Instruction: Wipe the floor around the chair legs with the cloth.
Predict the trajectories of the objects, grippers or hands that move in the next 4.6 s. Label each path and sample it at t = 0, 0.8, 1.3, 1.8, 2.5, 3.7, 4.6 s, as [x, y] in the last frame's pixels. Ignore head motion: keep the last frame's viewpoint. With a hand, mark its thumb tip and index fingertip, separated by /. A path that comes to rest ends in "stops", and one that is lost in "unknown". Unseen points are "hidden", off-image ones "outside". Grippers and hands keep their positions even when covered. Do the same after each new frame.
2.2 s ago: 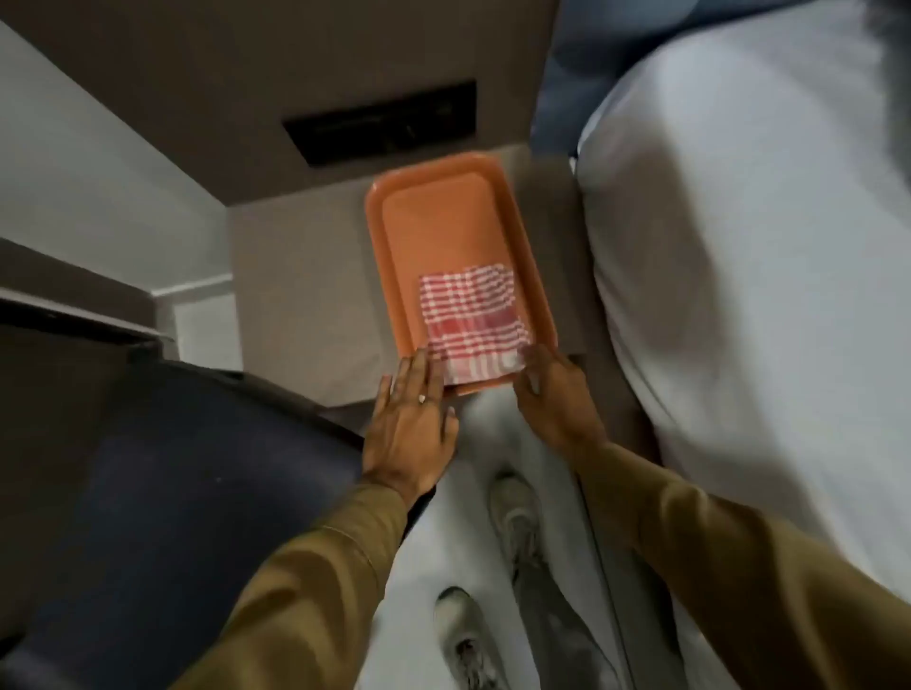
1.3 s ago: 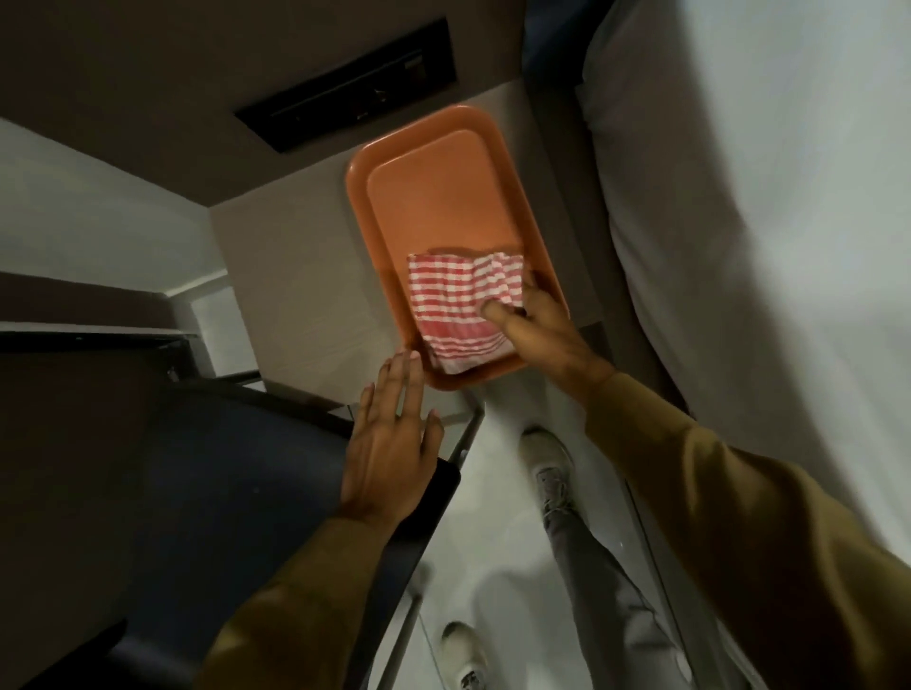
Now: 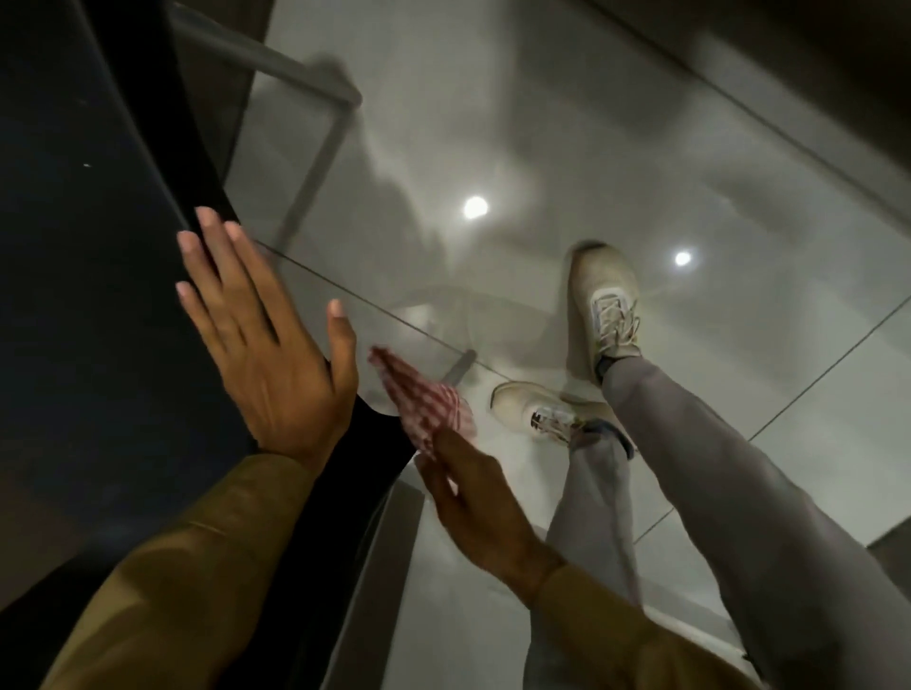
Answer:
red and white checkered cloth: [424, 403] [449, 379] [441, 380] [421, 387] [411, 397] [426, 386] [430, 374]
left hand: [318, 294]/[217, 236] [312, 294]/[214, 238] [310, 295]/[222, 233] [311, 293]/[238, 232] [315, 294]/[245, 232] [316, 300]/[236, 236] [313, 306]/[211, 247]
right hand: [437, 454]/[421, 412] [462, 404]/[445, 406] [459, 418]/[445, 402] [432, 405]/[422, 396] [426, 418]/[411, 401] [434, 412]/[413, 420] [448, 381]/[431, 373]

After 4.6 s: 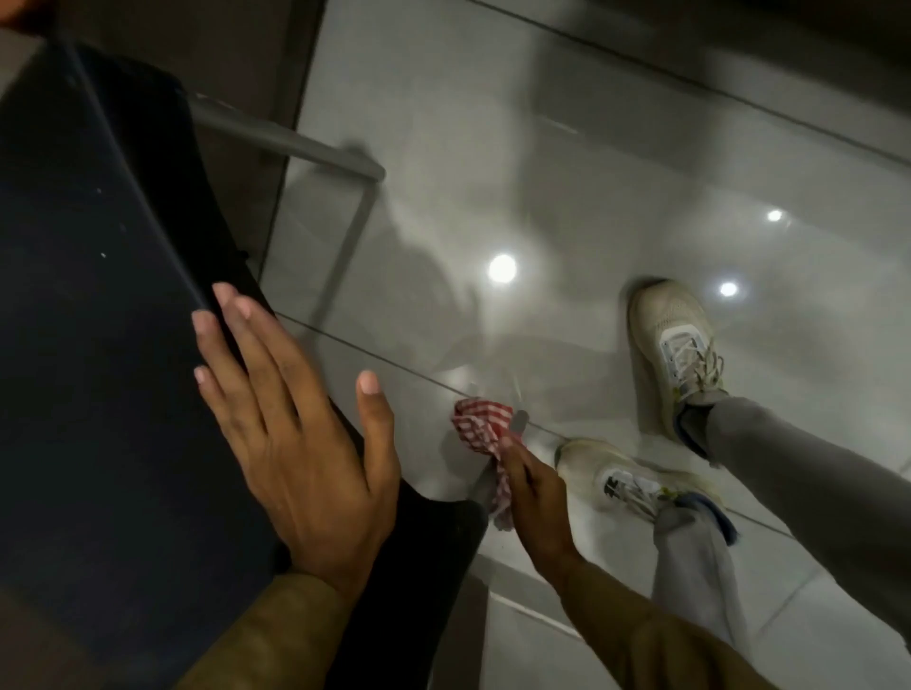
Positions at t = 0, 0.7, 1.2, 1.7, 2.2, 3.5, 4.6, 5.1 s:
red and white checkered cloth: [485, 438] [502, 423] [482, 455] [417, 132] outside [283, 119] [181, 82] [317, 126]
left hand: [350, 372]/[235, 316] [351, 369]/[242, 308] [345, 365]/[253, 294] outside outside outside outside outside
right hand: [507, 445]/[487, 437] [512, 432]/[500, 421] [506, 449]/[478, 448] [439, 135]/[425, 123] outside [303, 121]/[295, 121] [209, 94]/[189, 104] [328, 121]/[326, 134]

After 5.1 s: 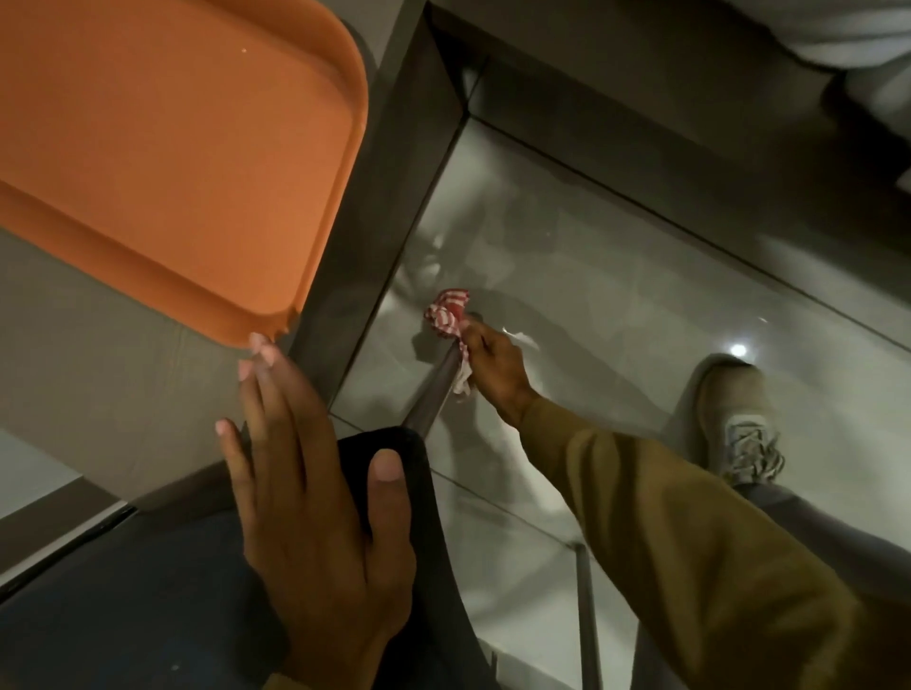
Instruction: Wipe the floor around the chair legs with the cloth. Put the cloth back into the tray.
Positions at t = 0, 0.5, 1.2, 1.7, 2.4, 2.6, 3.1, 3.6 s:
red and white checkered cloth: [451, 324] [440, 350] [436, 350] [428, 369] [430, 369] [435, 407] [275, 289] [205, 152]
left hand: [370, 442]/[281, 351] [368, 438]/[283, 353] [369, 434]/[284, 350] [367, 431]/[289, 350] [367, 441]/[283, 347] [376, 438]/[291, 347] outside/[210, 204] [282, 259]/[131, 215]
right hand: [467, 328]/[455, 327] [464, 369]/[446, 343] [464, 383]/[443, 351] [454, 405]/[431, 382] [452, 397]/[432, 375] [464, 443]/[416, 424] unknown

